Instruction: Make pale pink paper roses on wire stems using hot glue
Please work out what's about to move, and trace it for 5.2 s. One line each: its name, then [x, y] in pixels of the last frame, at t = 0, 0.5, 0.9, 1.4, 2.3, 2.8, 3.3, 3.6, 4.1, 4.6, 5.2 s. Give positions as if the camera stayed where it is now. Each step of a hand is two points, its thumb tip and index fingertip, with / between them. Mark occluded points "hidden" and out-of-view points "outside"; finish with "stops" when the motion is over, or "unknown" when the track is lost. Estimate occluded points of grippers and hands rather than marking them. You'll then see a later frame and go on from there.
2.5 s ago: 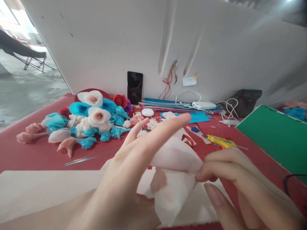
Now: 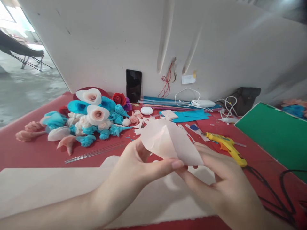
pale pink paper rose on wire stem: [170, 142] [171, 141] [171, 142] [162, 147] [159, 152] [168, 159] [167, 179] [166, 173] [164, 166] stops
left hand: [183, 164]/[187, 146] [181, 162]/[180, 161] [178, 164]/[182, 166] [182, 163]/[190, 157] [179, 161]/[184, 166] [172, 180]/[182, 144] [175, 187]/[174, 186] [175, 180]/[176, 182] [179, 169]/[177, 172] [174, 169]/[173, 171] [173, 166]/[175, 170]
right hand: [179, 165]/[182, 174] [179, 165]/[177, 180] [179, 161]/[179, 183] [172, 163]/[180, 181] [176, 162]/[180, 175] [183, 165]/[209, 173] [178, 182]/[199, 187] [178, 177]/[198, 179] [180, 172]/[182, 176] [176, 168]/[183, 178] [175, 169]/[179, 177]

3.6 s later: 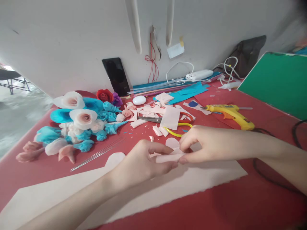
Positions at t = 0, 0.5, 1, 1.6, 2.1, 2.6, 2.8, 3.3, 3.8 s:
pale pink paper rose on wire stem: [167, 158] [165, 151] [165, 151] [164, 151] [166, 153] [166, 153] [165, 152] [162, 149] [162, 149]
left hand: [177, 162]/[178, 164] [179, 151]/[178, 153] [174, 152]/[175, 154] [173, 150]/[176, 153] [176, 155]/[177, 153] [175, 153]/[177, 153] [174, 152]/[177, 153] [174, 150]/[174, 151] [176, 149]/[171, 148]
right hand: [179, 159]/[201, 156] [182, 153]/[185, 156] [176, 151]/[186, 157] [175, 152]/[182, 158] [181, 151]/[188, 159] [179, 154]/[180, 158] [181, 150]/[184, 155] [187, 141]/[186, 146] [236, 113]/[242, 115]

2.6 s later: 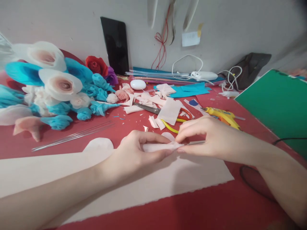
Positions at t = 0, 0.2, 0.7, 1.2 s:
left hand: [173, 149]/[173, 149] [173, 148]/[174, 149] [173, 146]/[172, 146] [176, 145]/[167, 143]
right hand: [177, 150]/[177, 155] [180, 146]/[181, 152] [187, 138]/[185, 143] [232, 120]/[237, 123]

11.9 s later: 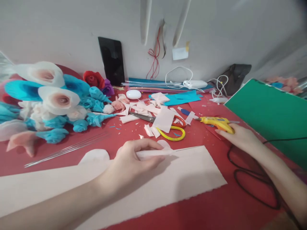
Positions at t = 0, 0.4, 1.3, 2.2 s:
yellow hot glue gun: [219, 123] [204, 124] stops
left hand: [166, 155]/[161, 156] [168, 157]/[164, 158] [171, 159]/[166, 161] [169, 158]/[167, 161]
right hand: [219, 128]/[224, 130] [201, 144]/[197, 137] [173, 154]/[175, 165] [175, 155]/[173, 160]

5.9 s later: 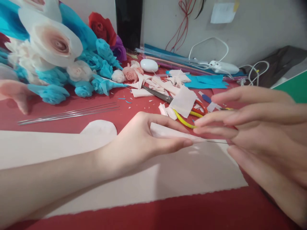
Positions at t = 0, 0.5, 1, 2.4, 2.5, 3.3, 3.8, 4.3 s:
pale pink paper rose on wire stem: [170, 134] [167, 132] [168, 132] [168, 138] [169, 139] [171, 141] stops
left hand: [198, 141]/[197, 141] [192, 140]/[194, 146] [191, 142]/[191, 143] [191, 145]/[186, 145] [191, 146]/[187, 146] [190, 146]/[190, 147] [191, 147]/[189, 147] [189, 145]/[190, 146]
right hand: [233, 148]/[217, 129] [232, 165]/[221, 162] unknown

